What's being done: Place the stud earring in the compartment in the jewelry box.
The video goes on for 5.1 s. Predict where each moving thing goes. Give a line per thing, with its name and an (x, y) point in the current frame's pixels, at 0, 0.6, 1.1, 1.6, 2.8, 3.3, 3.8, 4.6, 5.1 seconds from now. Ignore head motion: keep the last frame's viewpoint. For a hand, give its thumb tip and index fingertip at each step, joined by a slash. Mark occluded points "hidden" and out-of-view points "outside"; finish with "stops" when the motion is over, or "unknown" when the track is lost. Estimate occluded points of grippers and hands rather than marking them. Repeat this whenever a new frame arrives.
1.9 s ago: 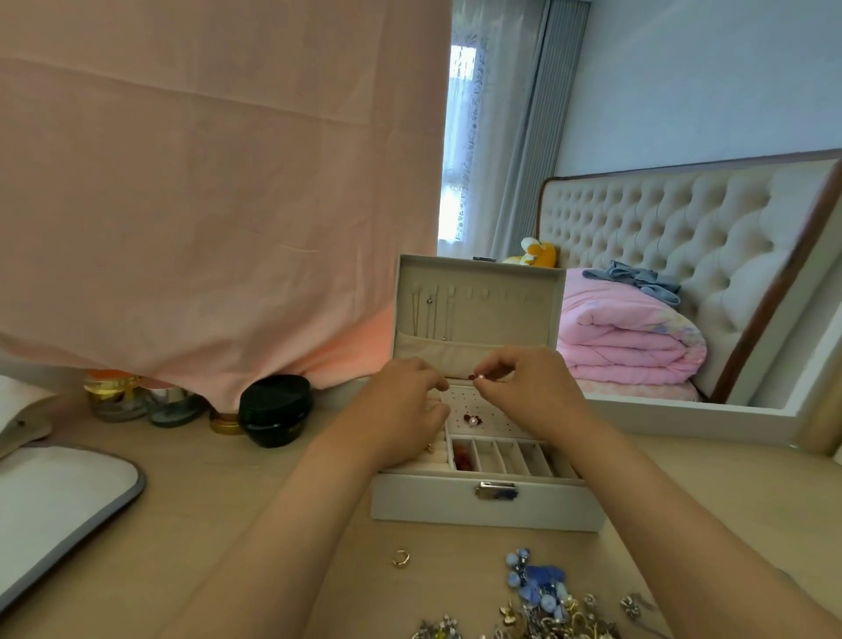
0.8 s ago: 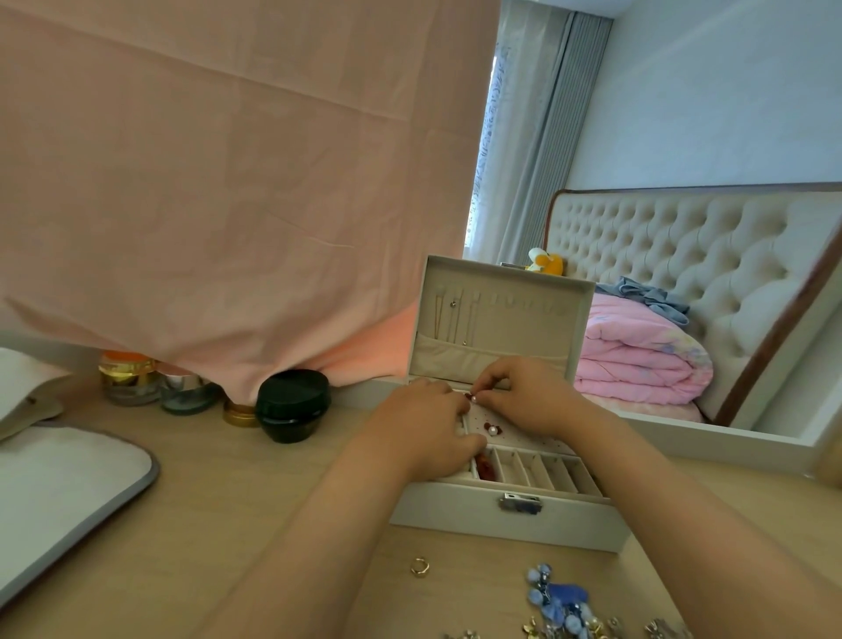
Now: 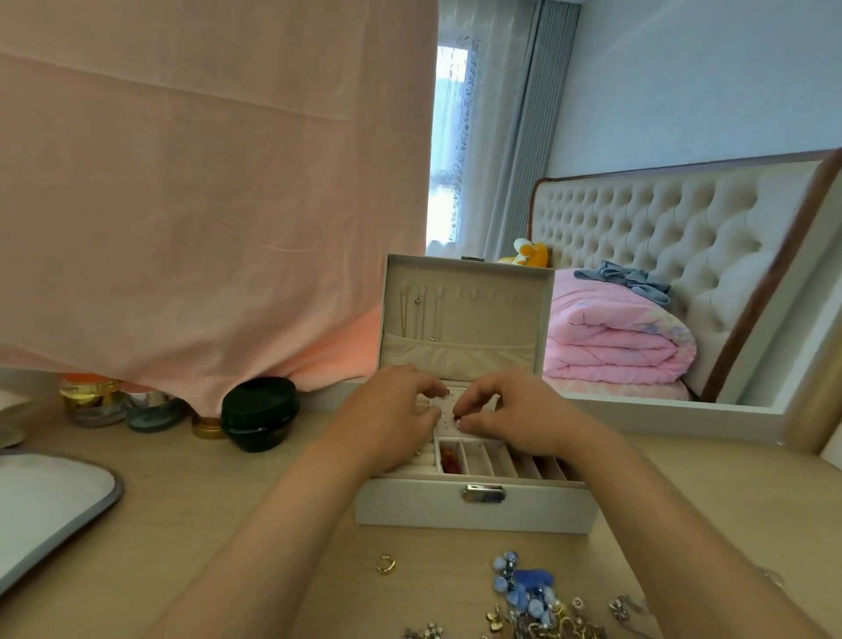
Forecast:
red and pearl stud earring: (459, 422) (462, 391) (458, 364) (451, 354) (458, 378) (447, 392) (449, 396) (459, 401) (459, 401)
left hand: (441, 404)/(450, 385) (464, 399)/(465, 386) (450, 357)/(450, 357) (452, 355)/(449, 353) (438, 380)/(441, 360) (454, 425)/(442, 404) (458, 427)/(447, 398) (491, 474)/(488, 477) (506, 587)/(526, 563)
right hand: (456, 420)/(451, 416) (471, 384)/(462, 391) (465, 367)/(446, 363) (456, 357)/(451, 357) (458, 379)/(452, 369) (453, 394)/(448, 393) (456, 396)/(446, 395) (501, 487)/(495, 487) (531, 587)/(510, 572)

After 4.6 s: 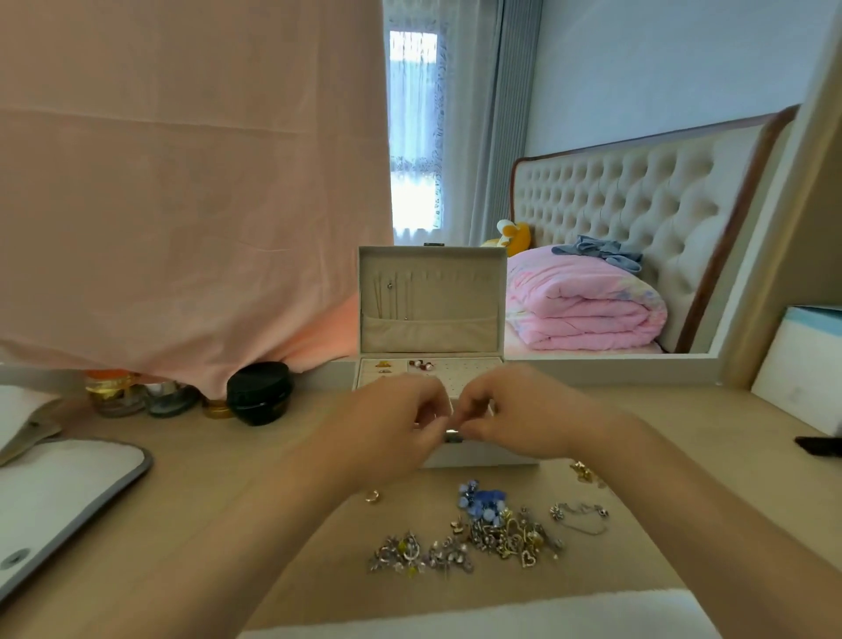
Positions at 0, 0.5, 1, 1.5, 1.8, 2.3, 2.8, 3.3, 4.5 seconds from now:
blue flower bead earring: (483, 510) (479, 507) (446, 461) (441, 443) (439, 462) (439, 468) (421, 419) (446, 405) (450, 414)
left hand: (447, 416)/(445, 419) (465, 503)/(482, 485) (448, 475)/(451, 460) (439, 453)/(444, 444) (430, 446)/(439, 449) (429, 460)/(435, 456) (412, 413)/(418, 406) (432, 390)/(440, 383) (443, 435)/(447, 407)
right hand: (456, 427)/(452, 428) (487, 503)/(471, 494) (456, 459)/(457, 467) (454, 434)/(449, 439) (442, 449)/(434, 443) (444, 428)/(432, 416) (422, 409)/(413, 399) (452, 394)/(443, 390) (453, 400)/(431, 352)

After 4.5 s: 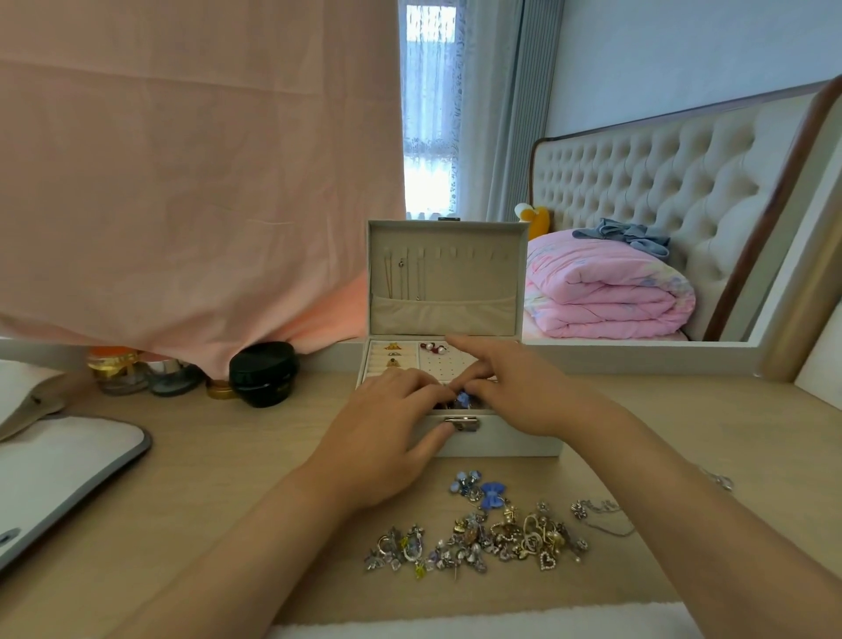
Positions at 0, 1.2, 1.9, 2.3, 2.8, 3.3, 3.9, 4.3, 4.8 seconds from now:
blue flower bead earring: (480, 490) (480, 490) (480, 490) (480, 490) (480, 490) (480, 490) (472, 454) (463, 395) (436, 374)
left hand: (454, 421)/(459, 391) (456, 424)/(462, 397) (453, 415)/(454, 383) (453, 416)/(459, 389) (457, 422)/(464, 387) (469, 464)/(476, 457) (482, 474)/(485, 436) (454, 402)/(453, 396) (437, 365)/(433, 357)
right hand: (466, 384)/(442, 333) (469, 396)/(474, 408) (460, 395)/(450, 401) (454, 389)/(456, 394) (465, 389)/(448, 394) (483, 469)/(476, 464) (479, 455)/(488, 445) (481, 393)/(469, 383) (442, 378)/(440, 366)

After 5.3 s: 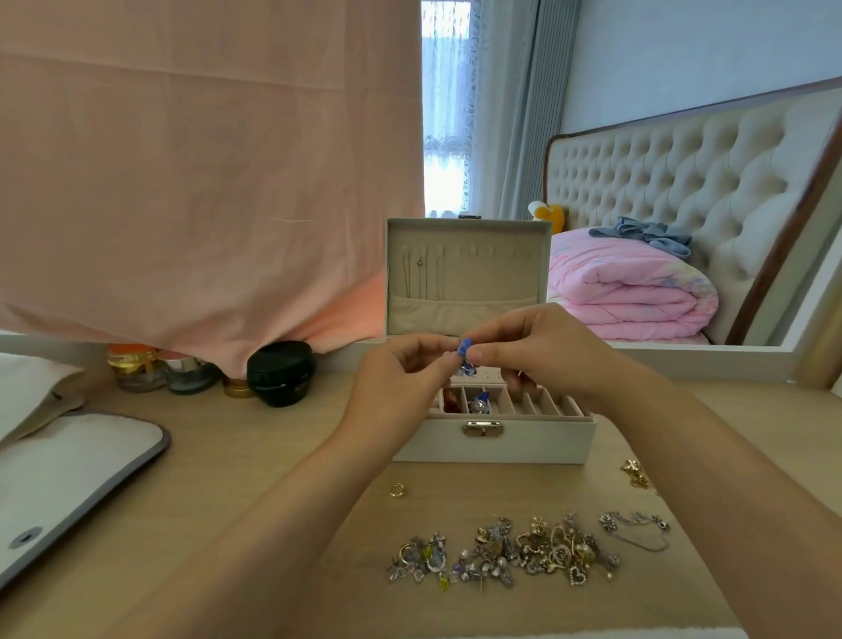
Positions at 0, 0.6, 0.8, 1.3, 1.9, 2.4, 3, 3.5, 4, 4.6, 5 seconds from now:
blue flower bead earring: (466, 356) (480, 371) (478, 393) (481, 403) stops
gold hoop earring: (397, 490) (397, 490) (397, 490) (397, 490) (397, 490) (397, 490) (397, 490) (394, 486) (402, 441) (420, 487) (415, 528)
left hand: (460, 353)/(464, 342) (493, 412)/(489, 394) (469, 387)/(470, 386) (478, 408)/(480, 394) (482, 399)/(479, 391) (478, 405)/(478, 387) (399, 452)/(406, 448) (403, 493)/(404, 479) (402, 448)/(402, 439) (428, 537)/(410, 529) (413, 546)/(413, 538)
right hand: (468, 355)/(460, 351) (482, 369)/(474, 365) (476, 380)/(465, 383) (473, 379)/(470, 388) (494, 383)/(474, 395) (487, 388)/(480, 400) (421, 459)/(400, 456) (393, 485)/(395, 474) (406, 435)/(401, 454) (419, 488)/(408, 482) (416, 517)/(406, 518)

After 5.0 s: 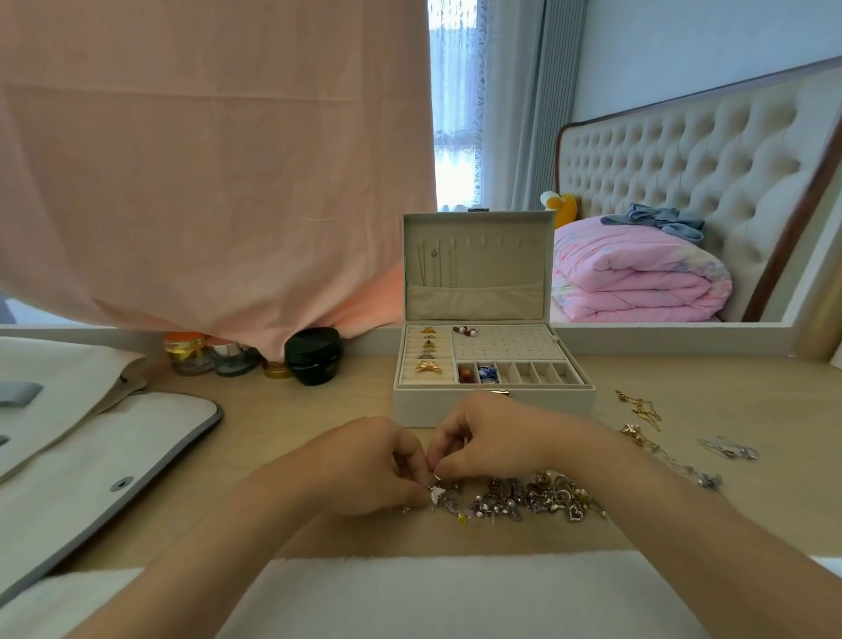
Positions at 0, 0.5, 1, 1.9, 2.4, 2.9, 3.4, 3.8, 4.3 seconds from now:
gold hoop earring: (435, 477) hidden hidden (525, 358) (505, 369) (508, 373) hidden hidden hidden
gold hoop earring: hidden (435, 483) (433, 463) hidden hidden hidden hidden (496, 336) (502, 368)
left hand: (434, 490)/(434, 484) (440, 482)/(445, 475) (435, 458)/(433, 454) (497, 332)/(504, 333) (496, 344)/(499, 345) (492, 355)/(497, 358) (491, 350)/(496, 352) (494, 334)/(495, 337) (506, 375)/(499, 353)
right hand: (436, 467)/(428, 468) (443, 476)/(443, 474) (436, 468)/(434, 465) (522, 360)/(525, 353) (507, 365)/(504, 373) (503, 365)/(535, 376) (506, 363)/(531, 358) (497, 344)/(495, 346) (504, 364)/(496, 376)

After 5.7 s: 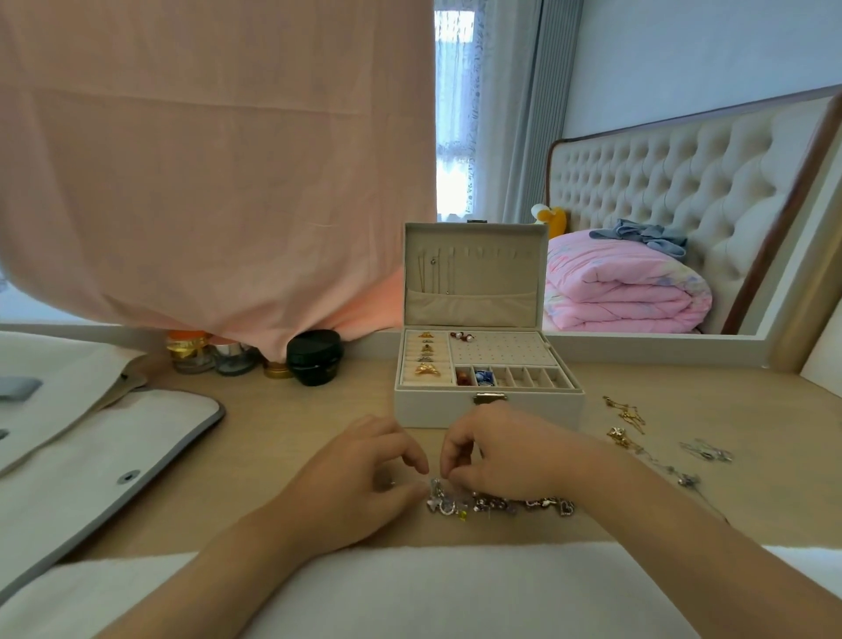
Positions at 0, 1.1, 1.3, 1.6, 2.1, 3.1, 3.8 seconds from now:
white butterfly stud earring: (433, 505) (422, 423) hidden hidden hidden hidden hidden
small silver stud earring: hidden (422, 485) (422, 485) (420, 484) (424, 415) (420, 472) (420, 472)
yellow bead earring: (463, 514) (463, 514) (463, 514) (463, 514) (463, 514) (436, 486) (434, 444)
left hand: (433, 485)/(433, 475) (433, 431)/(426, 417) (411, 422)/(411, 415) (394, 419)/(408, 408) (415, 423)/(426, 416) (416, 456)/(427, 451) (435, 450)/(438, 438)
right hand: (451, 473)/(442, 479) (429, 417)/(423, 427) (426, 417)/(422, 414) (417, 484)/(412, 480) (433, 415)/(430, 417) (434, 482)/(429, 482) (437, 430)/(433, 440)

